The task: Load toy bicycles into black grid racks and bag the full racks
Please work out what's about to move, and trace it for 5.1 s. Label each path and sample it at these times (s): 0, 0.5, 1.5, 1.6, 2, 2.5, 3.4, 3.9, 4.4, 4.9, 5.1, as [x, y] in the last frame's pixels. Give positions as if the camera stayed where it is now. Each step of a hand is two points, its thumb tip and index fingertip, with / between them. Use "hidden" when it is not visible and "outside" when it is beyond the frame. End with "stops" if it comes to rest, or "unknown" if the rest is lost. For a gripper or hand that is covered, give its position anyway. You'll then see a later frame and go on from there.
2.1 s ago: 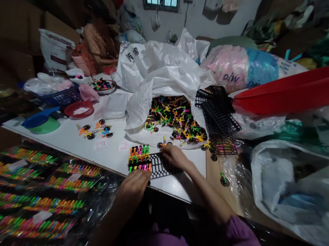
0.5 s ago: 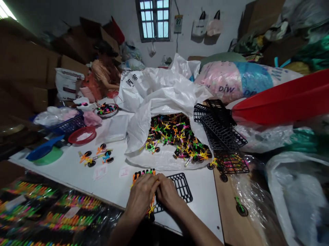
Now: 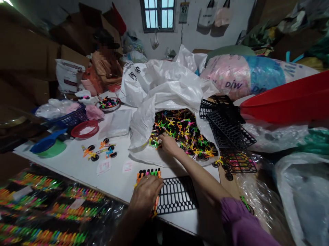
black grid rack: [167, 195] [162, 196] [169, 191] [167, 196] [167, 197] [167, 196] [168, 200] [166, 196] [166, 195] [164, 201] [163, 200]
green toy bicycle: [157, 142] [170, 173] [161, 197] [160, 200] [162, 200] hidden hidden hidden hidden hidden hidden
pink toy bicycle: hidden hidden hidden hidden [184, 152] [165, 160] [177, 165] [167, 182] [168, 187] [166, 182] [164, 181]
left hand: [162, 184]/[165, 183] [164, 179]/[164, 178] [162, 185]/[166, 179] [159, 188]/[162, 177] [124, 189]/[125, 181] [164, 180]/[164, 178] [162, 184]/[165, 183] [161, 182]/[164, 177] [168, 187]/[167, 178] [164, 188]/[168, 182] [165, 189]/[167, 184]
right hand: [164, 146]/[159, 144] [168, 180]/[167, 178] [163, 206]/[161, 204] [168, 199]/[165, 197] [187, 148]/[185, 147] [175, 155]/[174, 154] [168, 168]/[171, 166] [166, 186]/[161, 182] [167, 186]/[161, 181] [164, 186]/[162, 185] [164, 187]/[161, 184]

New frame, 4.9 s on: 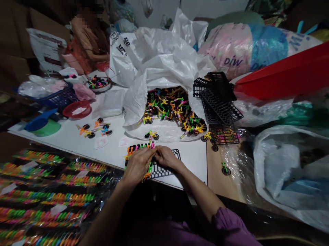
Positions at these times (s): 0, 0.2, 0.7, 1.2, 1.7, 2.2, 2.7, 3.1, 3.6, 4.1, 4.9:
black grid rack: [154, 165] [153, 163] [154, 162] [153, 160] [152, 160] [152, 157] [151, 156] [152, 160] stops
green and yellow toy bicycle: [152, 135] [152, 135] [153, 133] [160, 136] [158, 159] [155, 161] [151, 159] [152, 161] hidden hidden hidden
left hand: [153, 154]/[158, 150] [154, 154]/[156, 151] [153, 152]/[153, 152] [151, 148]/[152, 149] [150, 147]/[151, 144] [156, 166]/[155, 166] [153, 167]/[155, 166] [152, 173]/[155, 168] [146, 150]/[150, 146] [145, 149]/[151, 143] [152, 149]/[153, 148]
right hand: [156, 155]/[153, 155] [155, 156]/[152, 153] [154, 139]/[152, 139] [162, 139]/[164, 138] [156, 164]/[153, 162] [157, 167]/[152, 165] [153, 167]/[151, 165] [175, 145]/[170, 143] [177, 143]/[173, 142] [174, 139]/[177, 139] [162, 145]/[165, 147]

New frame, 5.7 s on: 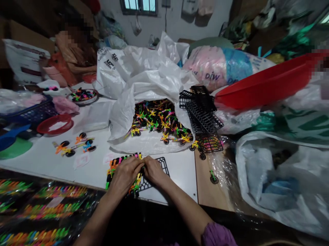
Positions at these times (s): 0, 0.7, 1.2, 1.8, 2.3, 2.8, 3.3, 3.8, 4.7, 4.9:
black grid rack: [139, 174] [140, 175] [137, 172] [137, 173] [135, 173] [137, 174] [133, 180] [134, 174] [132, 180] [134, 179]
yellow toy bicycle: [165, 138] [165, 138] [153, 163] [138, 175] [139, 175] hidden hidden hidden hidden hidden
yellow toy bicycle: hidden hidden hidden hidden [160, 125] [160, 141] [152, 158] [139, 154] [137, 158] [137, 158]
left hand: [143, 163]/[145, 163] [142, 162]/[143, 161] [136, 169]/[139, 165] [140, 181]/[145, 177] [136, 185]/[140, 178] [138, 165]/[139, 163] [140, 165]/[143, 160] [143, 163]/[144, 161] [137, 168]/[142, 167] [138, 167]/[142, 167]
right hand: [145, 165]/[142, 164] [171, 135]/[170, 136] [146, 172]/[145, 171] [143, 180]/[142, 180] [160, 134]/[159, 135] [163, 144]/[165, 144] [146, 166]/[145, 164] [147, 169]/[141, 164] [143, 142]/[141, 142] [142, 129]/[140, 129]

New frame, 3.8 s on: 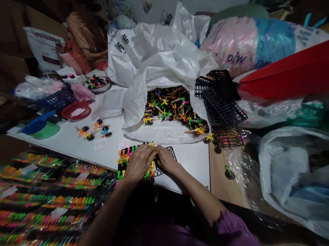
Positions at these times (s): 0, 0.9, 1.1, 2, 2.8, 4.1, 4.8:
yellow and orange toy bicycle: hidden hidden [151, 117] [170, 137] [167, 159] [154, 168] hidden
yellow and orange toy bicycle: hidden hidden hidden [166, 132] [173, 133] [171, 136] [166, 154]
left hand: [157, 154]/[157, 152] [151, 158]/[155, 158] [151, 158]/[155, 158] [154, 150]/[154, 151] [152, 153]/[154, 150] [154, 152]/[155, 152] [155, 155]/[159, 153]
right hand: [159, 160]/[153, 154] [155, 133]/[153, 133] [154, 120]/[152, 120] [173, 140]/[174, 141] [159, 167]/[158, 167] [171, 145]/[170, 145] [164, 154]/[162, 153]

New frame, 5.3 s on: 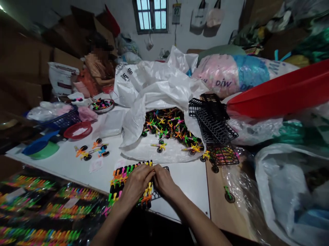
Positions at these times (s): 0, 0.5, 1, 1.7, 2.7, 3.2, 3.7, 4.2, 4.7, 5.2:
black grid rack: [141, 187] [142, 188] [142, 191] [143, 180] [141, 181] [140, 188] [140, 190] [137, 194] stops
yellow and green toy bicycle: [160, 146] [158, 140] [155, 154] [158, 182] hidden hidden hidden hidden hidden hidden
yellow and orange toy bicycle: hidden hidden hidden hidden [186, 151] [184, 156] [180, 147] [162, 169] [155, 168] [155, 170]
pink and yellow toy bicycle: hidden hidden hidden hidden hidden [178, 155] [160, 150] stops
left hand: [154, 173]/[155, 171] [153, 175]/[155, 176] [153, 175]/[155, 175] [153, 190]/[157, 184] [152, 171]/[153, 166] [152, 178]/[152, 176] [152, 176]/[152, 176] [153, 177]/[157, 174] [158, 177]/[158, 173] [155, 177]/[157, 177]
right hand: [155, 175]/[151, 174] [155, 147]/[154, 146] [159, 156]/[161, 154] [161, 187]/[155, 185] [175, 161]/[175, 160] [182, 168]/[184, 166] [182, 150]/[181, 147] [157, 178]/[156, 175] [159, 179]/[154, 174] [157, 178]/[154, 176]

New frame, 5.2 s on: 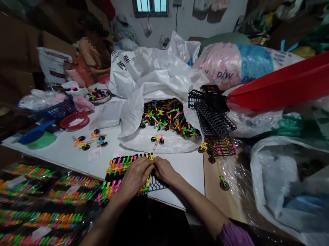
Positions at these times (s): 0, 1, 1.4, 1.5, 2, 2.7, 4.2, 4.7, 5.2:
black grid rack: [136, 179] [138, 179] [137, 170] [136, 172] [134, 171] [134, 171] [134, 171] [134, 173] [133, 166]
yellow and orange toy bicycle: [152, 158] [147, 150] stops
pink and yellow toy bicycle: [158, 140] [160, 142] [164, 153] [163, 155] [156, 171] [157, 177] [153, 189] [159, 173] [152, 171]
left hand: [152, 165]/[154, 165] [152, 165]/[153, 165] [151, 154]/[150, 154] [152, 154]/[151, 150] [164, 172]/[164, 169] [157, 177]/[157, 170] [156, 189]/[154, 182] [144, 179]/[148, 174] [152, 179]/[156, 172]
right hand: [154, 166]/[151, 164] [160, 148]/[159, 147] [171, 158]/[169, 156] [169, 161]/[167, 158] [158, 189]/[162, 189] [160, 185]/[159, 183] [153, 204]/[158, 205] [153, 175]/[154, 174] [154, 177]/[150, 176]

